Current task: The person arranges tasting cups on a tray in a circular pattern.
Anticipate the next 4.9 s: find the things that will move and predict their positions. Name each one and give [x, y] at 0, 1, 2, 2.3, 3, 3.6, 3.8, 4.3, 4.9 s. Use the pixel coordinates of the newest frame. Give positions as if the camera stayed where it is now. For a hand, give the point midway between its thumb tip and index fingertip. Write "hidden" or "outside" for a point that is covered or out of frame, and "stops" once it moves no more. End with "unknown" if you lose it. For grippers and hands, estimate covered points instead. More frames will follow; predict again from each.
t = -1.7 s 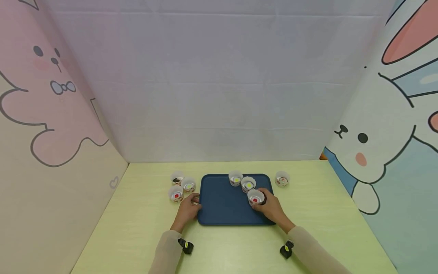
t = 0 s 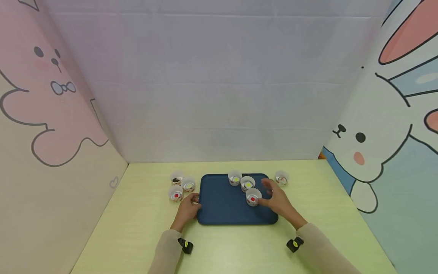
right hand: [259, 190] [274, 176] [282, 171] [282, 172] [280, 175] [279, 177] stops

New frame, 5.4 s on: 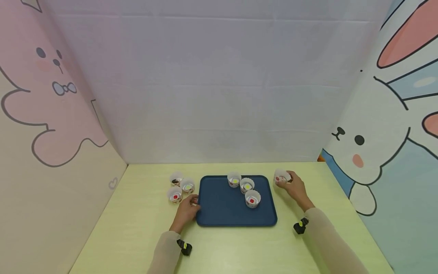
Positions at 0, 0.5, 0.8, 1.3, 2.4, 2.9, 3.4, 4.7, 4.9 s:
white paper cup with pale pink piece: [282, 177] [280, 177] [277, 177] [273, 181] [261, 194] [258, 202] [256, 208] [251, 213] [249, 213]
right hand: [280, 177] [277, 175] [275, 177] [271, 181] [259, 195] [255, 202] [252, 209] [248, 215] [248, 215]

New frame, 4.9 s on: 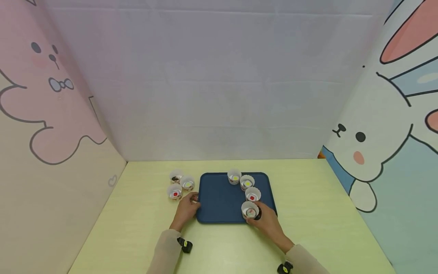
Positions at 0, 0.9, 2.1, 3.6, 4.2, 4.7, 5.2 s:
left hand: [198, 200] [198, 199] [198, 199] [198, 199] [197, 200] [197, 198] [192, 192]
right hand: [249, 212] [249, 213] [264, 196] [273, 199] stops

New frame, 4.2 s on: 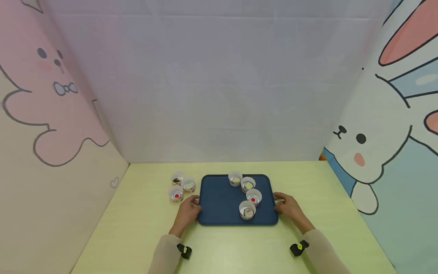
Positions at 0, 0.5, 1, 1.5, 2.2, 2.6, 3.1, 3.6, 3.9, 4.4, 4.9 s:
left hand: [198, 202] [198, 200] [193, 194] [180, 188] [170, 189] [170, 190] [173, 193] stops

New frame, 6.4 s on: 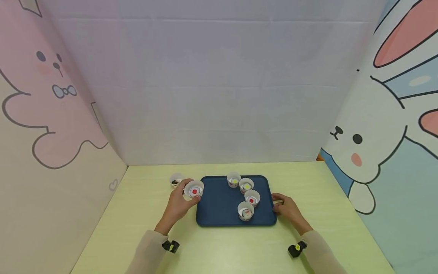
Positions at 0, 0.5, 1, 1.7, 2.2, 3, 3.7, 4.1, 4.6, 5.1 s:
white paper cup with red piece: [194, 190] [209, 196] [218, 201] [226, 207] stops
left hand: [196, 190] [211, 196] [220, 201] [227, 207] [230, 207] [227, 203] [214, 193] [201, 185] [183, 178] [175, 179]

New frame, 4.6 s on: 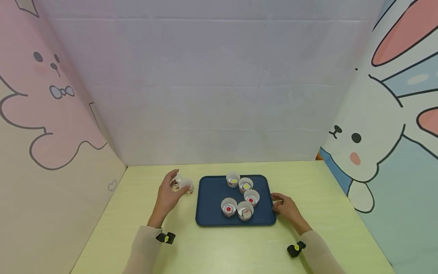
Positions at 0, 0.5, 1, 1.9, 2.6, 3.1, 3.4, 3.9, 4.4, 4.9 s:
white paper cup with dark piece: [176, 181] [176, 181] [176, 181] [175, 180] [174, 179] [173, 179] [171, 180] [169, 176] [172, 173] [180, 170]
left hand: [182, 178] [174, 179] [171, 180] [173, 179] [174, 179] [173, 179] [170, 178] [168, 175] [172, 172] [182, 170]

